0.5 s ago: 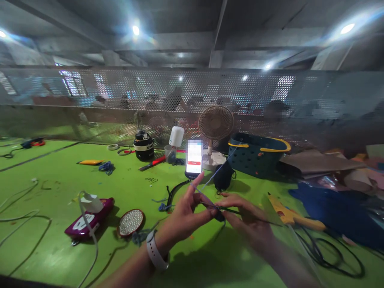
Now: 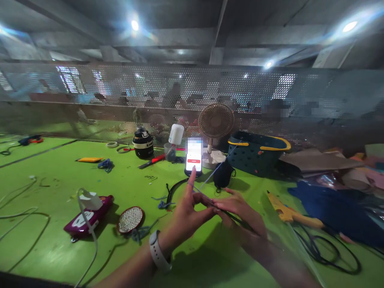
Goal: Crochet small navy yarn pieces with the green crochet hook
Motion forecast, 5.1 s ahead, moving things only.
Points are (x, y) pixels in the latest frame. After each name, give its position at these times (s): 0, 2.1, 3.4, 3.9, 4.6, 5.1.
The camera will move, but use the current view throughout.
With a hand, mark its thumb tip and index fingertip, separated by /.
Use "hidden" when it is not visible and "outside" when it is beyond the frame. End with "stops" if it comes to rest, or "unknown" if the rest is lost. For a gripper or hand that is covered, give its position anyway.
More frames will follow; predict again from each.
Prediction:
green crochet hook: (236, 219) (236, 230) (250, 223) (245, 215) (242, 215) (248, 222)
small navy crochet piece: (215, 210) (215, 201) (209, 211) (215, 210) (216, 205) (214, 217)
left hand: (220, 208)/(193, 170) (212, 202)/(195, 172) (202, 211)/(199, 181) (212, 213)/(204, 179) (216, 204)/(195, 172) (209, 210)/(204, 182)
right hand: (218, 211)/(215, 209) (217, 213)/(211, 214) (228, 220)/(222, 216) (224, 208)/(219, 205) (222, 208)/(218, 203) (229, 223)/(220, 212)

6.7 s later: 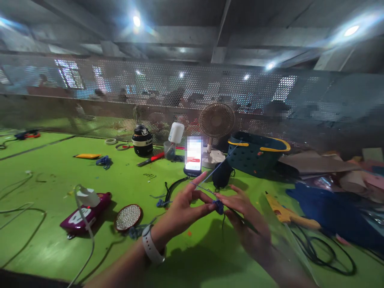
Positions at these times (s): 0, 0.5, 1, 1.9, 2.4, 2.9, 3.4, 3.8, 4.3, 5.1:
green crochet hook: (245, 222) (251, 215) (249, 210) (251, 209) (253, 208) (253, 207) (251, 206) (250, 208) (251, 210) (240, 219)
small navy crochet piece: (219, 207) (216, 206) (214, 205) (214, 207) (214, 207) (214, 207) (215, 206) (216, 207) (215, 210) (206, 208)
left hand: (216, 206)/(204, 172) (214, 204)/(206, 174) (212, 201)/(206, 174) (212, 204)/(207, 176) (212, 204)/(207, 176) (212, 206)/(208, 177) (216, 211)/(206, 173) (214, 206)/(207, 173) (213, 210)/(207, 173) (206, 208)/(211, 200)
right hand: (225, 212)/(220, 203) (230, 206)/(225, 201) (235, 204)/(229, 201) (238, 200)/(232, 200) (240, 200)/(233, 201) (237, 197)/(230, 201) (239, 197)/(231, 200) (237, 198)/(231, 200) (238, 204)/(231, 205) (220, 211)/(214, 215)

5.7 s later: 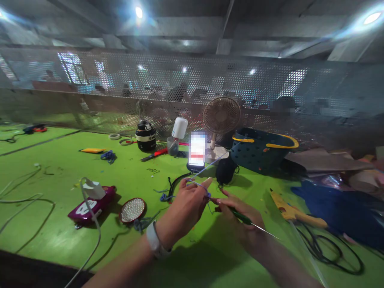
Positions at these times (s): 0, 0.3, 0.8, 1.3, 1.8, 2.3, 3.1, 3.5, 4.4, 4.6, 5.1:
green crochet hook: (239, 215) (233, 226) (249, 213) (240, 220) (242, 224) (251, 217) (256, 206) (252, 201) (251, 199) (254, 202) (256, 210)
small navy crochet piece: (208, 198) (209, 200) (216, 201) (216, 197) (218, 211) (208, 205) (209, 208) (210, 208) (212, 203) (212, 203) (211, 200)
left hand: (207, 197)/(213, 180) (210, 198)/(214, 181) (218, 200)/(212, 178) (219, 197)/(208, 173) (218, 205)/(213, 175) (208, 200)/(210, 174) (208, 206)/(215, 178) (212, 205)/(215, 178) (215, 201)/(214, 175) (213, 200)/(212, 175) (214, 198)/(210, 171)
right hand: (220, 210)/(213, 208) (214, 212)/(208, 214) (231, 205)/(225, 201) (227, 210)/(221, 201) (226, 216)/(221, 207) (235, 218)/(226, 209) (242, 203)/(237, 201) (241, 196)/(237, 196) (241, 191)/(236, 191) (240, 194)/(236, 193) (238, 203)/(233, 199)

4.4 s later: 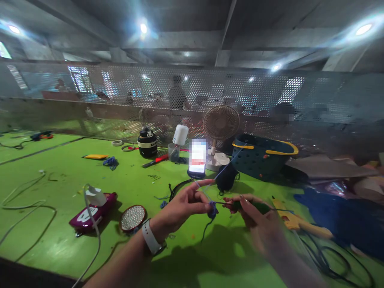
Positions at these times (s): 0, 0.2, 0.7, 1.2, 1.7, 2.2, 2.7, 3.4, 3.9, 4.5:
green crochet hook: (251, 206) (253, 209) (255, 218) (256, 217) (240, 224) (240, 228) (242, 233) (245, 233) (244, 233) (245, 228)
small navy crochet piece: (212, 210) (212, 210) (211, 207) (211, 208) (214, 204) (218, 205) (218, 205) (220, 206) (217, 208) (212, 204)
left hand: (214, 208)/(213, 182) (213, 207)/(212, 181) (213, 206)/(210, 178) (215, 202)/(211, 180) (214, 195)/(207, 180) (218, 205)/(199, 171) (219, 208)/(193, 171) (216, 203)/(203, 174) (215, 202)/(203, 175) (213, 199)/(202, 171)
right hand: (240, 199)/(236, 198) (240, 202)/(235, 201) (237, 210)/(232, 207) (238, 208)/(232, 209) (227, 220)/(217, 208) (224, 218)/(218, 204) (224, 220)/(217, 208) (228, 219)/(221, 213) (233, 225)/(220, 217) (233, 223)/(220, 216)

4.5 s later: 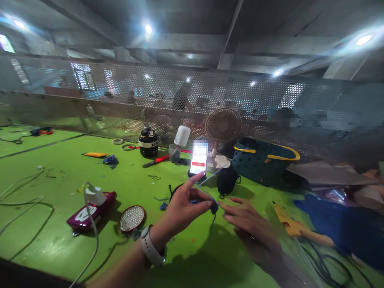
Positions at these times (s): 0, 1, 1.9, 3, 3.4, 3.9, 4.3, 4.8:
green crochet hook: (248, 234) (250, 233) (249, 231) (255, 219) (246, 228) (244, 209) (240, 226) (239, 229)
left hand: (216, 203)/(204, 173) (215, 204)/(207, 174) (214, 203)/(213, 180) (214, 203)/(209, 176) (211, 204)/(210, 179) (215, 208)/(212, 181) (219, 207)/(208, 177) (220, 206)/(204, 177)
right hand: (236, 229)/(223, 221) (237, 228)/(225, 222) (233, 219)/(223, 219) (235, 213)/(227, 209) (227, 217)/(219, 212) (234, 202)/(225, 204) (225, 224)/(215, 215) (224, 222)/(216, 215)

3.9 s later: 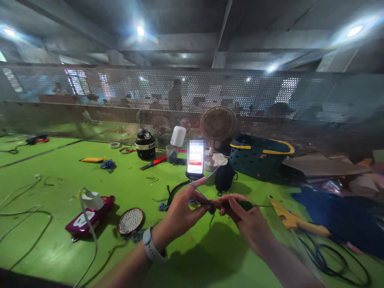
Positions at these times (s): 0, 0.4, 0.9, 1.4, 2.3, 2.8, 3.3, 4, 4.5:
green crochet hook: (238, 205) (235, 221) (234, 224) (239, 230) (251, 217) (240, 206) stops
small navy crochet piece: (212, 208) (213, 207) (212, 206) (213, 221) (204, 217) (209, 213) (206, 218) (205, 221) (213, 213)
left hand: (211, 206)/(207, 179) (214, 204)/(203, 176) (215, 203)/(200, 175) (213, 210)/(201, 179) (207, 209)/(208, 183) (212, 207)/(207, 179) (208, 208)/(203, 180) (208, 212)/(215, 188) (216, 210)/(205, 177)
right hand: (229, 198)/(220, 201) (220, 221)/(210, 213) (220, 218)/(212, 212) (221, 228)/(216, 216) (234, 216)/(226, 211) (232, 199)/(226, 199) (234, 198)/(228, 199) (236, 200)/(230, 203) (231, 198)/(224, 199)

